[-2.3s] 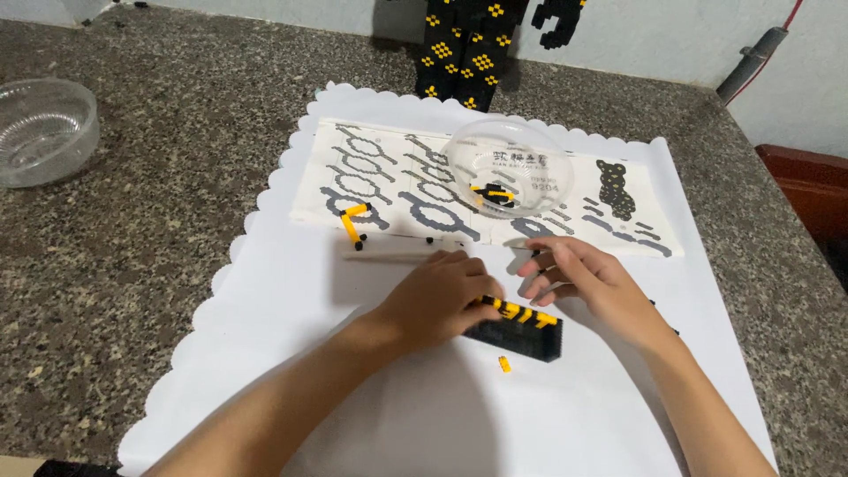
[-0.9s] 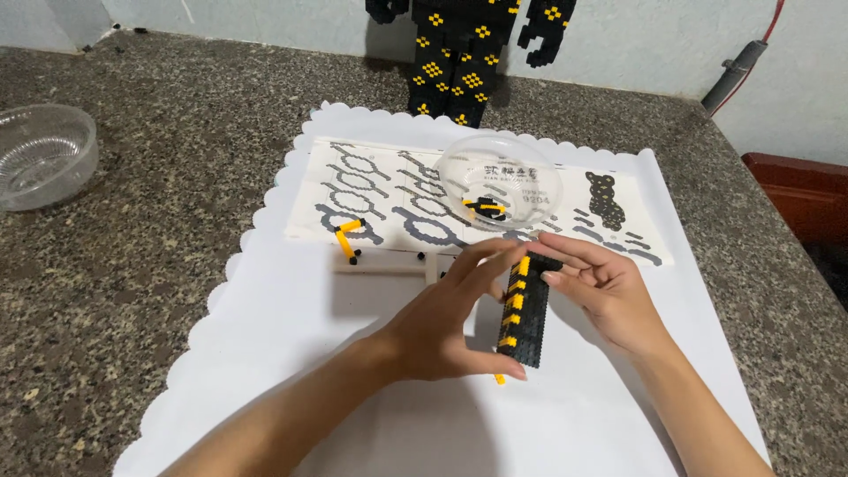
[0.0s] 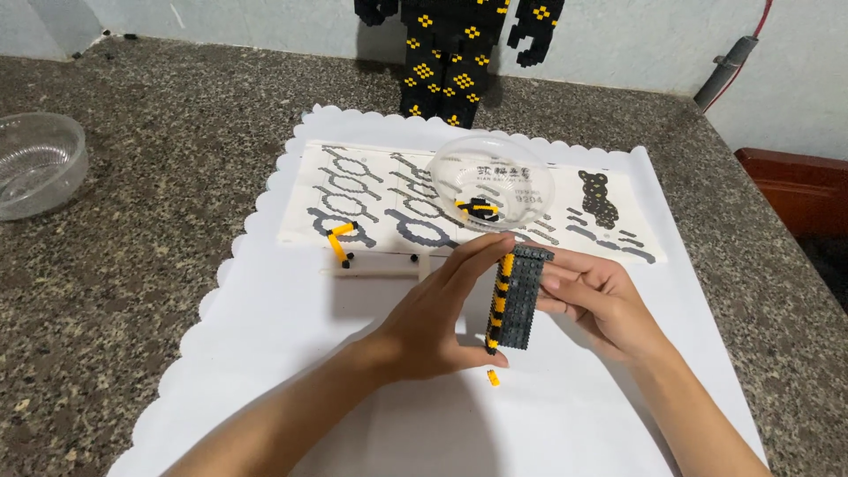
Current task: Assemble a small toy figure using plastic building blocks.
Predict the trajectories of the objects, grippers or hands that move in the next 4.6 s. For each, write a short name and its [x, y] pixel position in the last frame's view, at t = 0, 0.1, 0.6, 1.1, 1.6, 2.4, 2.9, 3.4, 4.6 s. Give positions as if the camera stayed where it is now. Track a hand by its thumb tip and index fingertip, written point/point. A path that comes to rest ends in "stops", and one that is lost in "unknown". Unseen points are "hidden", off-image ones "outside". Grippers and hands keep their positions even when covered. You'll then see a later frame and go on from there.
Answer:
black block assembly with yellow letters: [515, 298] [515, 298] [515, 299] [515, 299] [513, 298] [510, 274] [484, 275] [492, 277] [501, 261]
left hand: [506, 366]/[510, 244] [504, 364]/[510, 244] [506, 367]/[511, 245] [505, 368]/[512, 246] [506, 366]/[510, 241] [485, 299]/[493, 250] [461, 264]/[474, 250] [472, 271]/[485, 248] [453, 257]/[470, 261]
right hand: [544, 280]/[522, 250] [545, 279]/[522, 251] [543, 278]/[519, 252] [545, 279]/[521, 250] [543, 285]/[524, 239] [550, 269]/[534, 248] [526, 304]/[521, 258] [535, 291]/[520, 252] [544, 282]/[527, 249]

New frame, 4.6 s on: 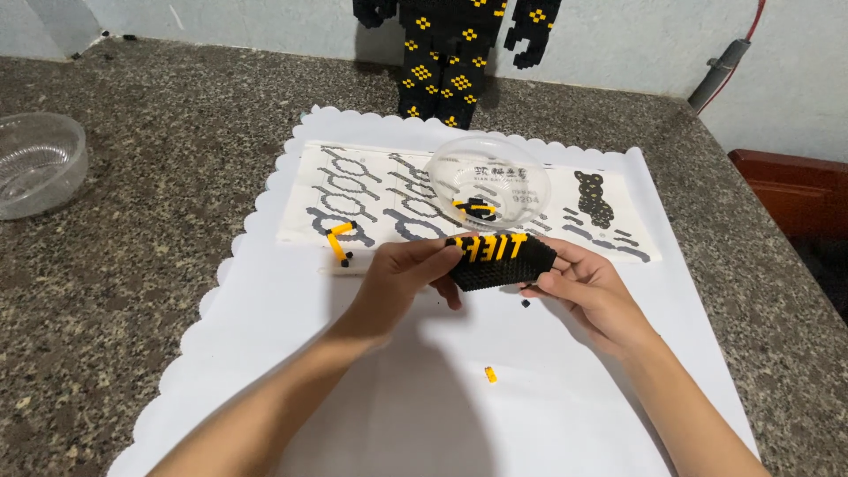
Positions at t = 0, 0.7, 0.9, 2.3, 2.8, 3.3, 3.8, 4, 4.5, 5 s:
black block assembly with yellow letters: [498, 260] [497, 260] [495, 257] [479, 288] [486, 298] [483, 297] [482, 301] [483, 301] [483, 301] [477, 297]
small black brick: hidden [438, 277] [438, 277] hidden hidden [432, 276] hidden hidden hidden [432, 260]
left hand: [451, 255]/[468, 259] [453, 253]/[450, 242] [451, 251]/[444, 240] [441, 278]/[446, 268] [441, 304]/[455, 289] [426, 279]/[439, 270] [430, 275]/[435, 269] [433, 278]/[436, 273] [435, 282]/[433, 276] [429, 262]/[435, 258]
right hand: [541, 280]/[524, 247] [539, 286]/[534, 243] [533, 285]/[531, 239] [517, 314]/[517, 267] [521, 311]/[514, 269] [519, 312]/[514, 271] [519, 309]/[511, 268] [518, 311]/[512, 264] [523, 307]/[509, 263] [516, 314]/[507, 270]

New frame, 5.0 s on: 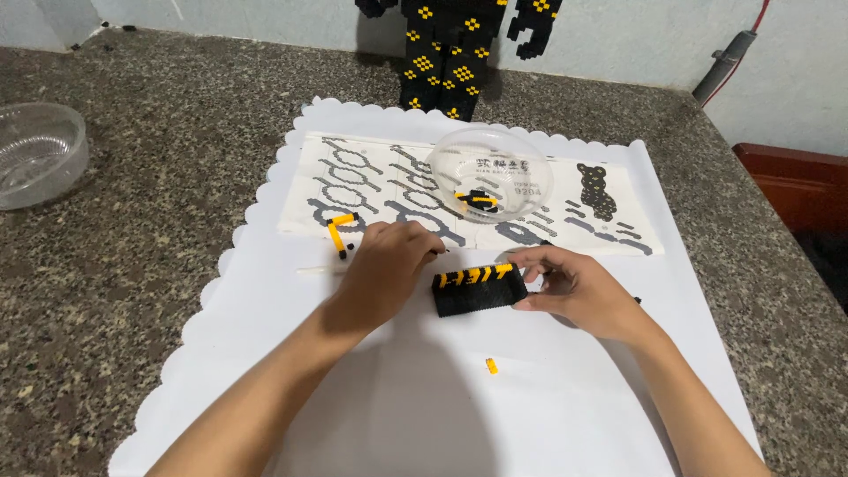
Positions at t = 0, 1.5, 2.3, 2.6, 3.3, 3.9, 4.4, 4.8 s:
left hand: [430, 254]/[436, 250] [485, 288]/[485, 283] [476, 282]/[476, 275] [475, 287]/[475, 284] [479, 292]/[478, 286] [468, 282]/[470, 280] [472, 288]/[476, 287] [470, 292]/[480, 287]
right hand: [517, 306]/[508, 262] [495, 332]/[484, 279] [502, 320]/[485, 259] [503, 324]/[487, 258] [493, 335]/[483, 260] [494, 329]/[484, 262] [481, 347]/[478, 262] [478, 346]/[482, 261]

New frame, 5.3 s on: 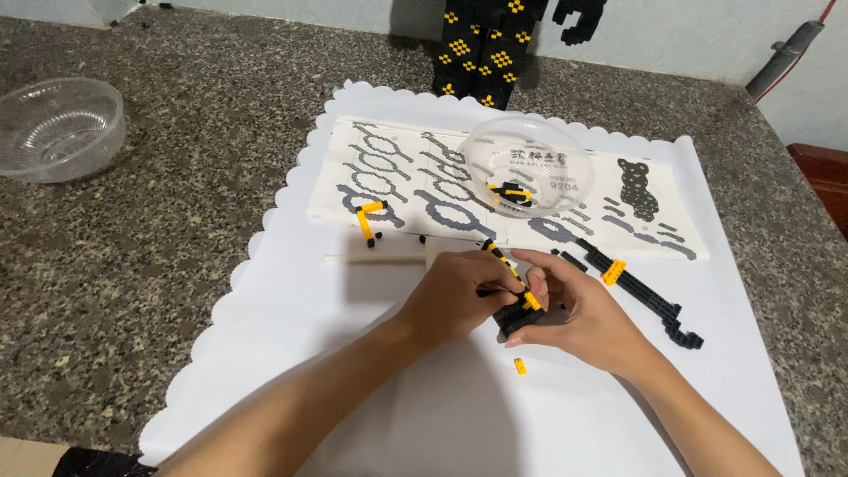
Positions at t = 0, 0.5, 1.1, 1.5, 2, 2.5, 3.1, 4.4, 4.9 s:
left hand: [510, 294]/[515, 291] [509, 296]/[507, 302] [509, 297]/[507, 305] [504, 300]/[505, 308] [509, 298]/[504, 301] [505, 297]/[502, 303] [507, 299]/[501, 306] [485, 298]/[478, 308] [492, 303]/[486, 316]
right hand: [508, 346]/[515, 257] [507, 345]/[515, 255] [507, 349]/[515, 252] [509, 343]/[517, 247] [508, 344]/[515, 249] [512, 343]/[516, 250] [512, 343]/[517, 249] [498, 354]/[496, 246] [493, 353]/[504, 238]

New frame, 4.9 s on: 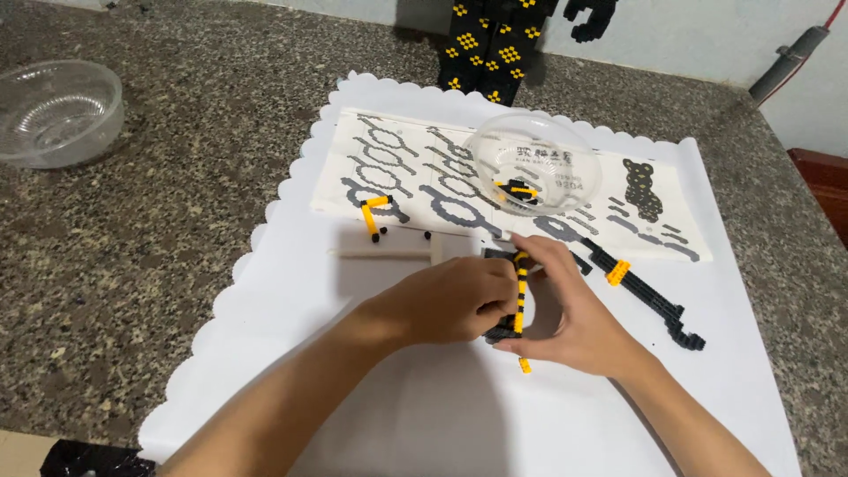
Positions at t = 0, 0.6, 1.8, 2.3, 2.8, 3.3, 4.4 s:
black block assembly with yellow letters: [505, 295] [518, 280] [508, 276] stops
left hand: [499, 302]/[493, 315] [500, 304]/[507, 307] [503, 295]/[498, 306] [500, 297]/[498, 304] [502, 295]/[496, 306] [504, 301]/[506, 297] [492, 266]/[495, 265]
right hand: [499, 351]/[513, 237] [505, 339]/[548, 219] [524, 323]/[529, 238] [536, 307]/[530, 237] [538, 306]/[532, 238] [540, 307]/[534, 241] [530, 309]/[527, 236]

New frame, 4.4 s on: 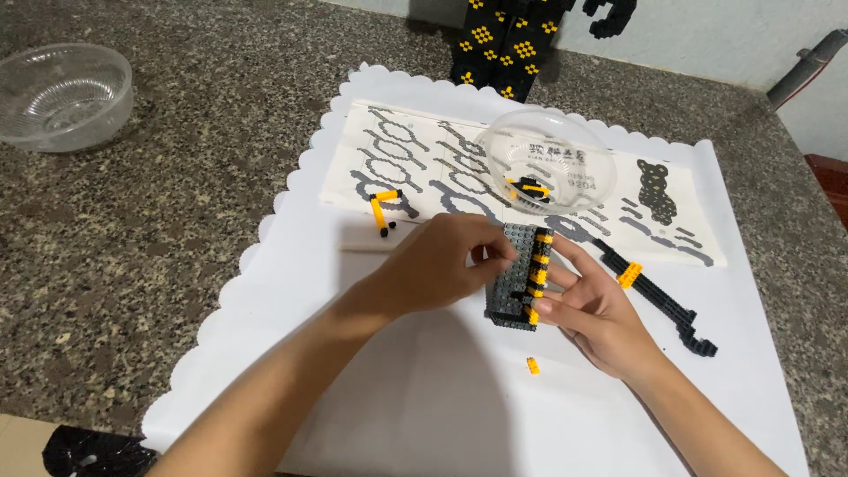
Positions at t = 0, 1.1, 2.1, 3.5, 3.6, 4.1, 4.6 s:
left hand: [503, 264]/[506, 263] [506, 253]/[505, 247] [505, 253]/[507, 248] [499, 251]/[501, 248] [499, 251]/[501, 248] [497, 246]/[499, 243] [518, 257]/[521, 254]

